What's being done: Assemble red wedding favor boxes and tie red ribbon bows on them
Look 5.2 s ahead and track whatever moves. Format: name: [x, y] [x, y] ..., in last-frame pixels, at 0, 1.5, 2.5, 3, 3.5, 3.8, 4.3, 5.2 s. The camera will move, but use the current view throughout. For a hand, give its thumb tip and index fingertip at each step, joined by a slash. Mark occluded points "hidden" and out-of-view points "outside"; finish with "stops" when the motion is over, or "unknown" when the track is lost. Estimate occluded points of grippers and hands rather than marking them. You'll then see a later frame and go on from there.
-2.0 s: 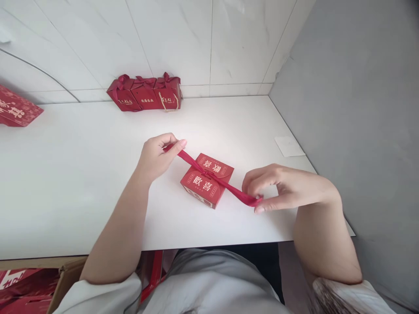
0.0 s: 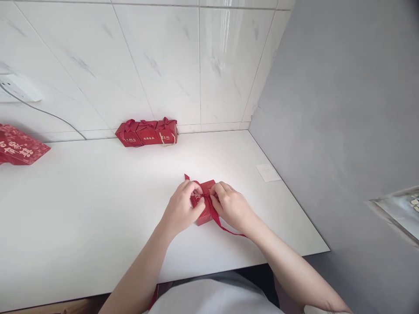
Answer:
red satin ribbon: [209, 201] [209, 205] [211, 198] [204, 186] [203, 191] [202, 195] stops
left hand: [198, 198]/[200, 197] [198, 197]/[201, 197] [199, 190]/[205, 190] [183, 180]/[187, 185] [154, 186]/[165, 190] [148, 197]/[153, 209] [187, 203]/[182, 200] [197, 198]/[197, 199]
right hand: [217, 195]/[215, 200] [218, 197]/[217, 199] [215, 200]/[219, 204] [222, 188]/[222, 187] [237, 180]/[237, 182] [271, 177]/[262, 184] [217, 196]/[216, 196] [211, 194]/[210, 197]

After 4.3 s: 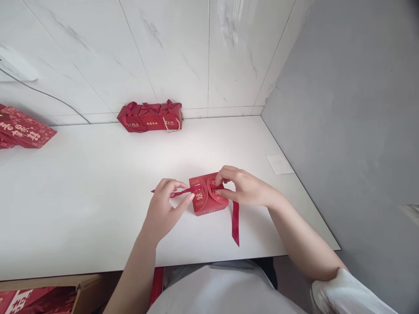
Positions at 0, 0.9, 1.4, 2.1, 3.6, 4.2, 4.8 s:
left hand: [189, 195]/[185, 191] [201, 190]/[200, 191] [200, 187]/[192, 192] [202, 190]/[203, 194] [197, 188]/[192, 199] [199, 193]/[196, 195] [197, 187]/[189, 199]
right hand: [222, 189]/[221, 189] [216, 186]/[215, 189] [219, 184]/[214, 187] [217, 183]/[223, 188] [216, 185]/[217, 188] [216, 187]/[220, 189] [220, 178]/[228, 190]

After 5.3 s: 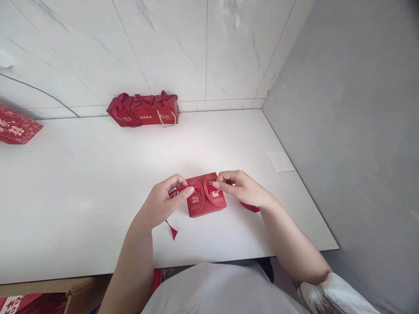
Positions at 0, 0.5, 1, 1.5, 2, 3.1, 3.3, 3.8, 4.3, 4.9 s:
red satin ribbon: [205, 188] [206, 189] [205, 190] [205, 191] [206, 197] [207, 194] [207, 193] stops
left hand: [192, 186]/[186, 195] [195, 194]/[196, 187] [196, 191]/[192, 195] [197, 192]/[200, 193] [189, 199]/[198, 205] [193, 193]/[181, 207] [188, 192]/[182, 206] [178, 189]/[173, 202] [182, 191]/[176, 192] [189, 198]/[184, 193]
right hand: [214, 183]/[221, 193] [218, 183]/[220, 188] [216, 191]/[215, 192] [216, 187]/[211, 190] [218, 192]/[216, 198] [226, 177]/[227, 202] [226, 183]/[230, 203] [234, 194]/[236, 189] [226, 192]/[228, 198] [227, 180]/[226, 181]

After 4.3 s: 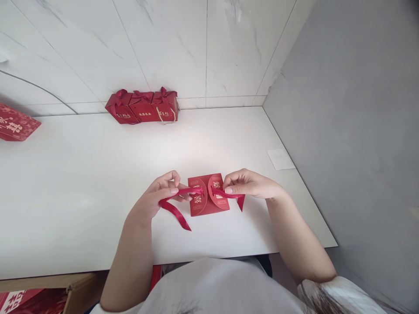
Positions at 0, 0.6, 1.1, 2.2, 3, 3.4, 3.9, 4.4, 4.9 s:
small red favor box with gold characters: [208, 194] [206, 193] [206, 193] [205, 200] [203, 205] [203, 212] [205, 209] stops
red satin ribbon: [208, 190] [205, 188] [205, 188] [203, 183] [206, 158] [205, 151] [203, 149] [211, 141] [211, 144]
left hand: [181, 189]/[175, 189] [188, 196]/[183, 190] [181, 194]/[172, 205] [129, 153]/[174, 147] [208, 126]/[210, 127] [216, 105]/[216, 112] [214, 90]/[219, 111] [219, 108]/[217, 127] [213, 108]/[213, 145]
right hand: [225, 190]/[227, 195] [227, 177]/[225, 178] [228, 181]/[232, 193] [257, 123]/[222, 160] [228, 106]/[224, 114] unknown

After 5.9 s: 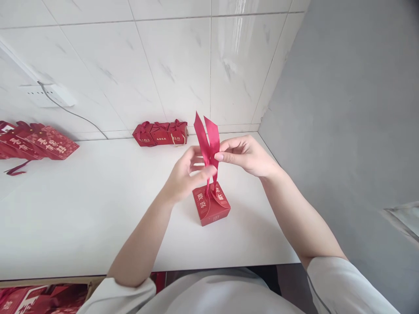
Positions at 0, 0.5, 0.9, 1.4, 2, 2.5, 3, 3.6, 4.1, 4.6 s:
red satin ribbon: [210, 155] [213, 158] [212, 163] [210, 164] [205, 177] [207, 185] [210, 178] [211, 189] stops
left hand: [216, 162]/[216, 152] [212, 158]/[214, 166] [220, 167]/[220, 177] [214, 156]/[218, 169] [213, 177]/[215, 173] [209, 174]/[217, 177] [196, 175]/[201, 172] [177, 190]/[179, 199] [170, 194]/[173, 206] [161, 197]/[168, 211]
right hand: [217, 159]/[216, 162] [220, 147]/[220, 155] [207, 156]/[211, 156] [223, 167]/[227, 162] [224, 162]/[224, 170] [218, 161]/[208, 164] [226, 168]/[223, 165] [244, 178]/[244, 175] [252, 177]/[252, 174] [249, 183]/[247, 176]

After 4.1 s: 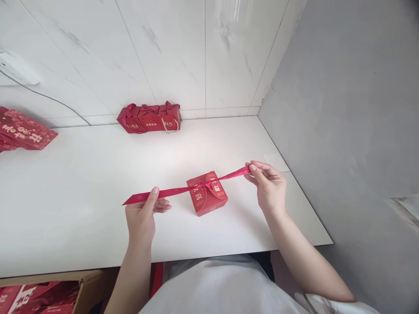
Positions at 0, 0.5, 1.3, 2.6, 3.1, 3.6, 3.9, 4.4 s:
left hand: [161, 188]/[164, 200] [150, 191]/[160, 206] [154, 189]/[157, 195] [145, 201]/[146, 208] [144, 202]/[145, 207] [151, 197]/[150, 204] [151, 186]/[150, 181] [190, 189]/[187, 201]
right hand: [251, 167]/[251, 164] [248, 174]/[245, 166] [244, 180]/[246, 187] [253, 167]/[265, 177] [258, 168]/[268, 179] [258, 180]/[267, 189] [251, 181]/[254, 198] [224, 190]/[229, 196]

